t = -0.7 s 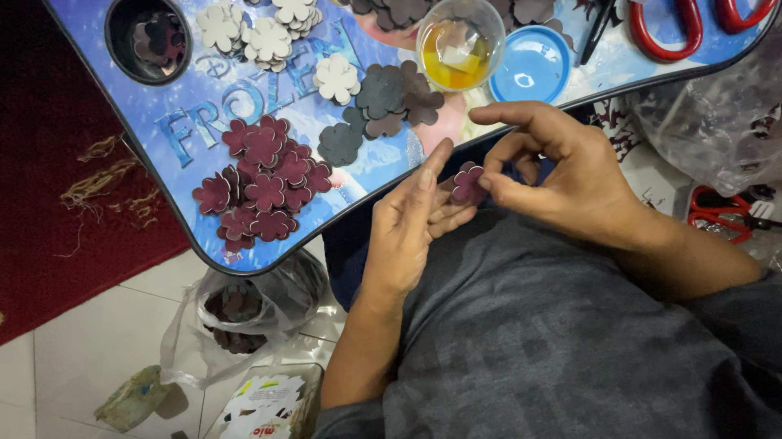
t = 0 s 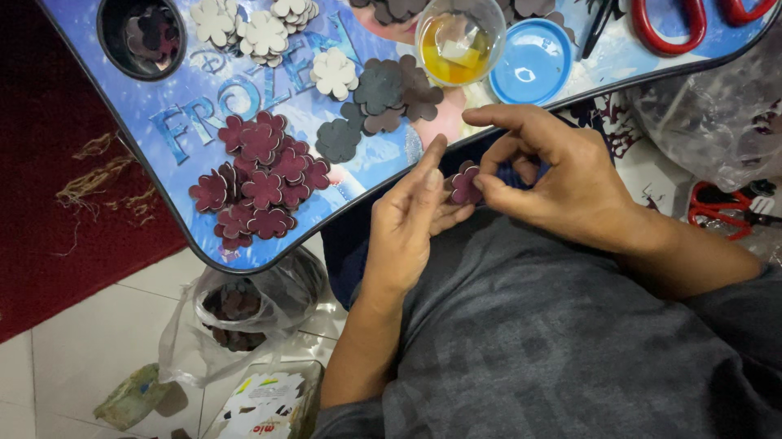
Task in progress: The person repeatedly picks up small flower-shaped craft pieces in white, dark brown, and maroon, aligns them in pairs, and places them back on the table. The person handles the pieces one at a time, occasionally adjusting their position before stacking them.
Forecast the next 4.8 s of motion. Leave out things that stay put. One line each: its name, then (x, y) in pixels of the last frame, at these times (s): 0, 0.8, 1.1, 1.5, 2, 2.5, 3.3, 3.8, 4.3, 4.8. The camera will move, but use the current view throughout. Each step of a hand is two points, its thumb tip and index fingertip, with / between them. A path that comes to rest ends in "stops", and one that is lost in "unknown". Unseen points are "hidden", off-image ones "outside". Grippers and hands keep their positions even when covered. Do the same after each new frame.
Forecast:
maroon layered flower piece: (464, 184) (460, 177) (461, 177) (460, 178) (457, 176) (461, 181) (462, 170) (349, 152) (195, 130) (195, 130)
left hand: (430, 175)/(441, 142) (457, 184)/(431, 130) (461, 184)/(419, 124) (458, 183)/(413, 125) (454, 179)/(409, 123) (430, 175)/(405, 125) (458, 178)/(402, 120) (350, 168)/(271, 126) (176, 147)/(80, 131) (464, 230)/(466, 204)
right hand: (482, 180)/(472, 109) (481, 184)/(473, 111) (483, 181)/(471, 116) (482, 181)/(469, 117) (473, 195)/(460, 126) (478, 193)/(457, 127) (481, 173)/(470, 108) (481, 165)/(471, 97) (477, 167)/(465, 103) (501, 161)/(491, 113)

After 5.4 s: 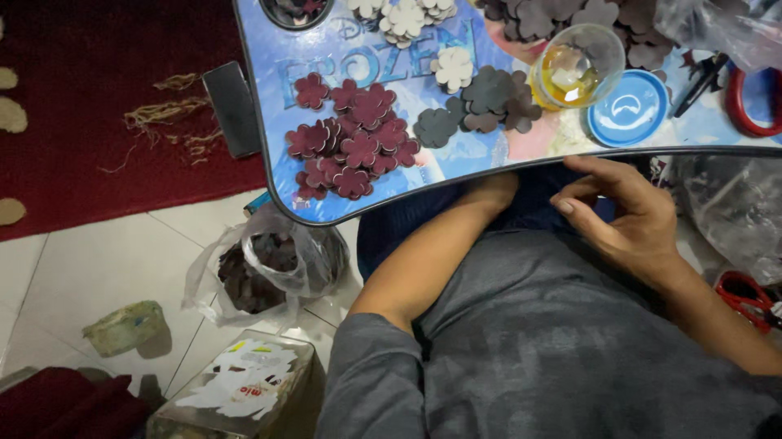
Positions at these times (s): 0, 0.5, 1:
left hand: (523, 143)/(523, 127) (545, 173)/(568, 179) (525, 202)/(544, 164)
right hand: (565, 202)/(576, 158) (589, 195)/(603, 148) (625, 164)/(647, 126)

